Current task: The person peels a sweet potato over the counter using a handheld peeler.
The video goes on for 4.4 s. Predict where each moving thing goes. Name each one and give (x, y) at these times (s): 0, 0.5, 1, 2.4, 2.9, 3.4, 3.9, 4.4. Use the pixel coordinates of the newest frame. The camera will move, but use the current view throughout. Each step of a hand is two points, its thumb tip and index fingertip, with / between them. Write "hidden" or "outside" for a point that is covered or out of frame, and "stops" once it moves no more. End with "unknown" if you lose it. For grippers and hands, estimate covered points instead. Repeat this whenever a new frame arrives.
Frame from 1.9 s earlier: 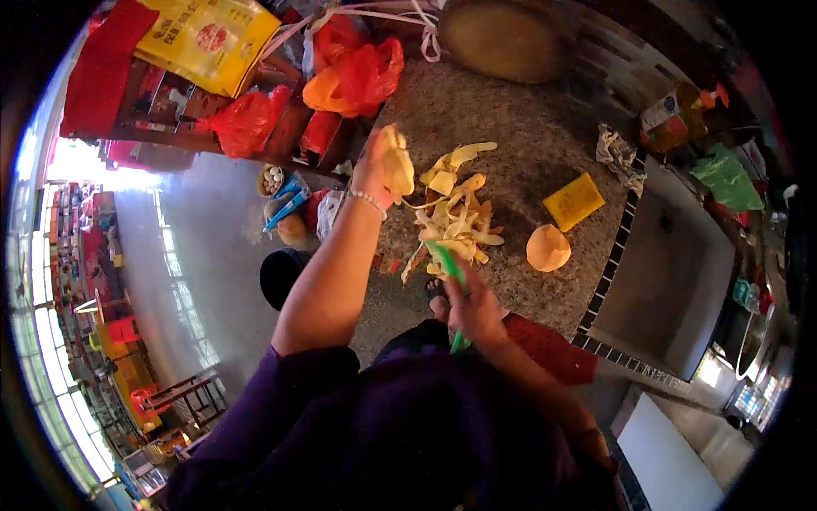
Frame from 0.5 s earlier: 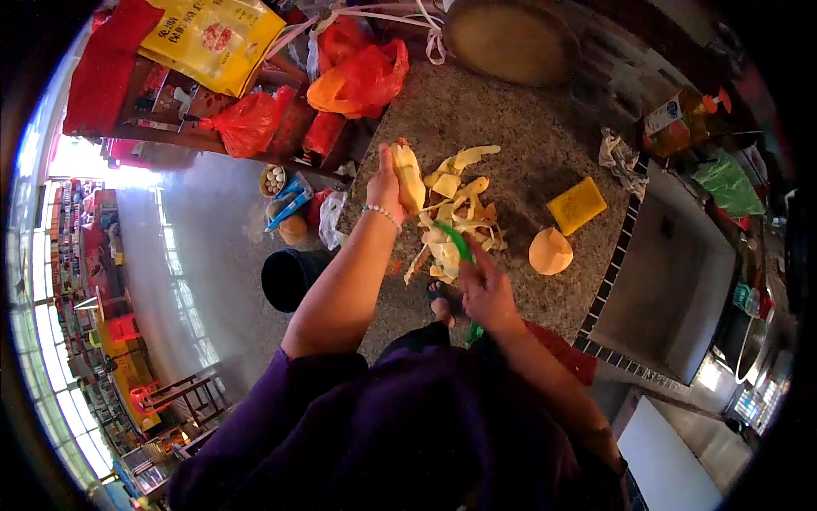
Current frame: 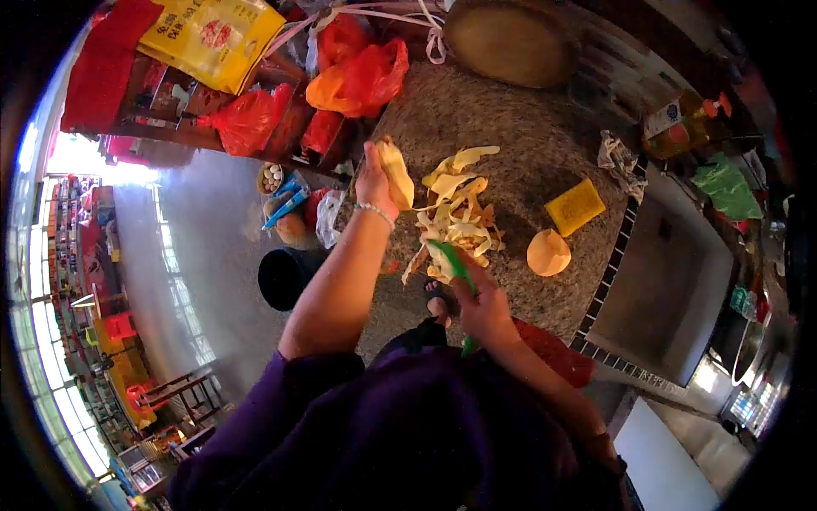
long yellow sweet potato: (396, 174) (425, 202) (434, 198) (432, 196) (440, 208) (420, 198) (413, 175) (421, 189)
green handheld peeler: (462, 281) (460, 235) (468, 204) (467, 225) (471, 217) (474, 243) (473, 264) (456, 288)
left hand: (371, 145)/(396, 153) (414, 159)/(426, 173) (416, 157)/(440, 175) (414, 156)/(433, 176) (423, 163)/(441, 183) (410, 156)/(432, 177) (393, 139)/(415, 150) (405, 155)/(419, 169)
right hand: (457, 274)/(462, 241) (451, 230)/(459, 203) (463, 200)/(468, 180) (459, 223)/(466, 198) (465, 211)/(472, 185) (467, 240)/(472, 213) (465, 260)/(470, 234) (453, 280)/(461, 250)

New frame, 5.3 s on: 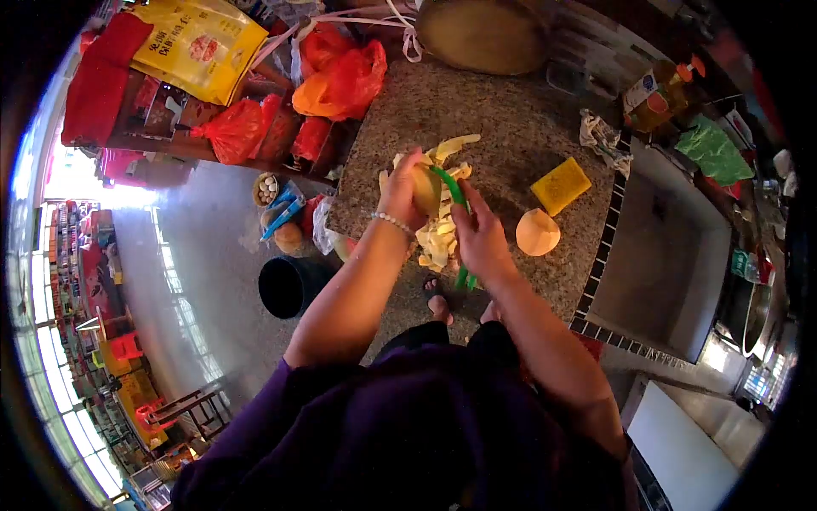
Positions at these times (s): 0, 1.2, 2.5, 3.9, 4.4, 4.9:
long yellow sweet potato: (425, 189) (398, 190) (416, 214) (392, 160) (388, 154) (398, 162)
green handheld peeler: (461, 211) (475, 259) (490, 222) (460, 260) (469, 265) (458, 281)
left hand: (411, 147)/(422, 162) (376, 161)/(402, 164) (420, 198)/(429, 189) (375, 137)/(391, 146) (377, 134)/(390, 142) (384, 138)/(401, 145)
right hand: (454, 215)/(461, 191) (475, 252)/(472, 228) (474, 221)/(473, 221) (448, 256)/(452, 222) (454, 258)/(456, 231) (452, 270)/(455, 240)

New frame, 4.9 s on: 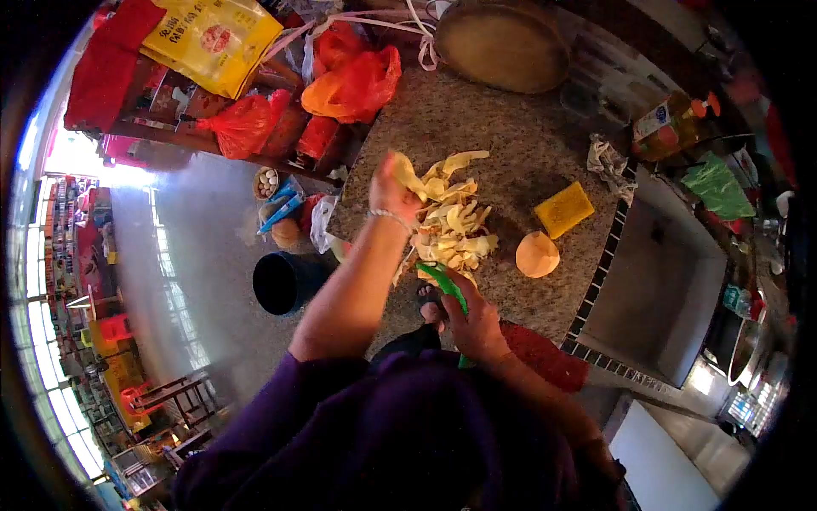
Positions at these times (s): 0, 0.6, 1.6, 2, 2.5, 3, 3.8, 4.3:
long yellow sweet potato: (406, 175) (427, 189) (428, 209) (422, 190) (441, 201) (416, 178) (404, 179) (399, 176)
green handheld peeler: (457, 300) (465, 252) (465, 249) (478, 250) (468, 264) (480, 272) (471, 269) (476, 274)
left hand: (394, 149)/(410, 158) (419, 169)/(426, 175) (411, 179)/(432, 188) (408, 164)/(430, 171) (436, 188)/(449, 195) (400, 153)/(422, 157) (410, 159)/(395, 161) (409, 156)/(388, 154)
right hand: (453, 290)/(458, 260) (455, 257)/(461, 231) (457, 241)/(464, 223) (471, 244)/(476, 223) (468, 256)/(478, 233) (473, 268)/(477, 246) (464, 264)/(469, 248) (477, 260)/(470, 252)

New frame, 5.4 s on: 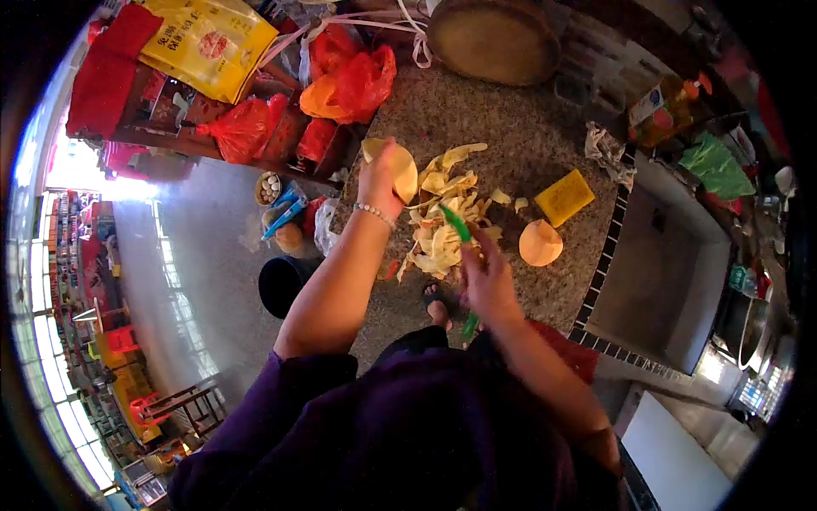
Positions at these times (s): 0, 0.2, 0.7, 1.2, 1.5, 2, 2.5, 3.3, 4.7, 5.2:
long yellow sweet potato: (396, 167) (425, 181) (431, 189) (430, 181) (407, 175) (433, 190) (426, 181) (399, 166) (411, 199) (404, 247)
green handheld peeler: (466, 249) (467, 228) (469, 222) (470, 220) (458, 280) (472, 217) (473, 220) (478, 243) (493, 269) (461, 260)
left hand: (392, 142)/(388, 148) (414, 152)/(405, 157) (413, 154)/(423, 165) (424, 146)/(429, 162) (396, 146)/(404, 154) (413, 154)/(427, 163) (407, 152)/(420, 158) (379, 145)/(399, 144) (404, 178)/(425, 174) (405, 265)/(408, 223)
right hand: (455, 249)/(459, 229) (462, 223)/(465, 207) (465, 220)/(472, 205) (468, 219)/(474, 199) (459, 270)/(465, 246) (465, 215)/(473, 197) (470, 216)/(469, 206) (469, 245)/(471, 220) (487, 267)/(498, 243) (467, 272)/(459, 235)

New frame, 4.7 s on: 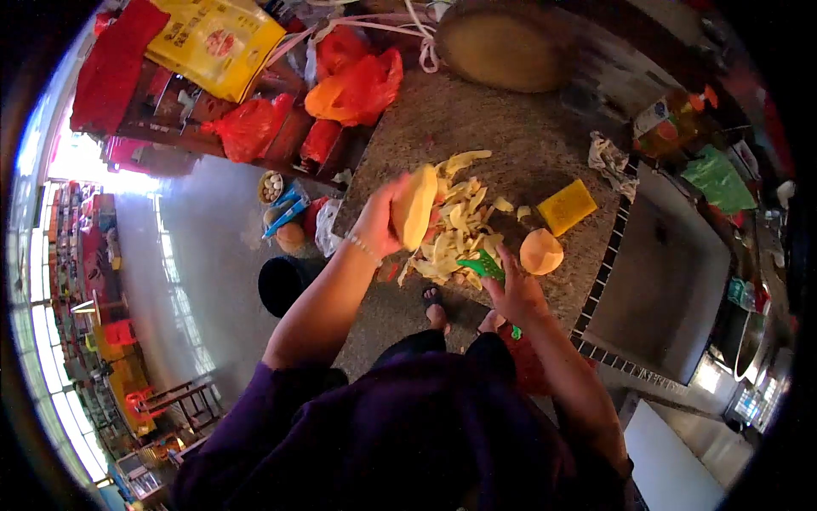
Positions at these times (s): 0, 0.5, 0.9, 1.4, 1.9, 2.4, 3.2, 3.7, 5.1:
long yellow sweet potato: (415, 206) (407, 253) (378, 248) (391, 235) (396, 232) (417, 227) (397, 243) (384, 236) (396, 238)
green handheld peeler: (494, 277) (463, 268) (459, 246) (481, 229) (454, 232) (473, 237) (477, 222) (484, 225) (462, 214)
left hand: (409, 184)/(429, 181) (407, 272)/(411, 230) (381, 268)/(378, 230) (389, 254)/(391, 215) (386, 248)/(391, 211) (413, 246)/(430, 181) (385, 238)/(404, 230) (372, 231)/(383, 229) (384, 231)/(399, 232)
right hand: (488, 275)/(499, 251) (469, 281)/(462, 244) (461, 263)/(459, 228) (475, 245)/(481, 216) (464, 247)/(460, 214) (451, 227)/(454, 231) (469, 232)/(470, 207) (480, 237)/(471, 212) (462, 228)/(451, 199)

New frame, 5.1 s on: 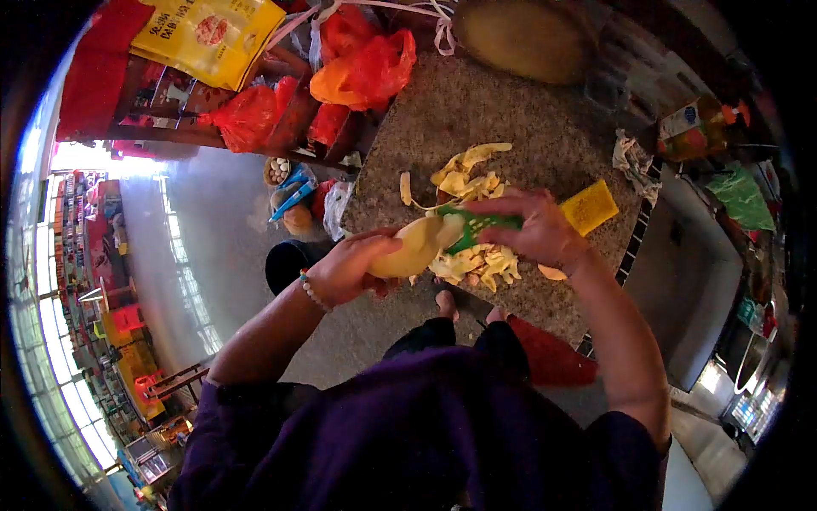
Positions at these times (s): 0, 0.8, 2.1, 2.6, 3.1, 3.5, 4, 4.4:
long yellow sweet potato: (410, 248) (396, 252) (446, 213) (458, 198) (447, 196) (465, 232) (456, 207) (421, 184)
green handheld peeler: (483, 226) (523, 225) (491, 225) (494, 249) (511, 257) (492, 244) (488, 265) (473, 284)
left hand: (397, 242)/(413, 239) (380, 288)/(388, 253) (427, 191)/(447, 202) (450, 187)/(458, 194) (435, 179)/(451, 181) (453, 198)/(469, 201) (454, 192)/(454, 190) (409, 167)/(419, 170)
right hand: (483, 243)/(471, 209) (518, 237)/(511, 212) (491, 234)/(498, 198) (490, 256)/(499, 227) (509, 254)/(513, 225) (490, 245)/(505, 212) (488, 264)/(497, 237) (474, 284)/(481, 258)

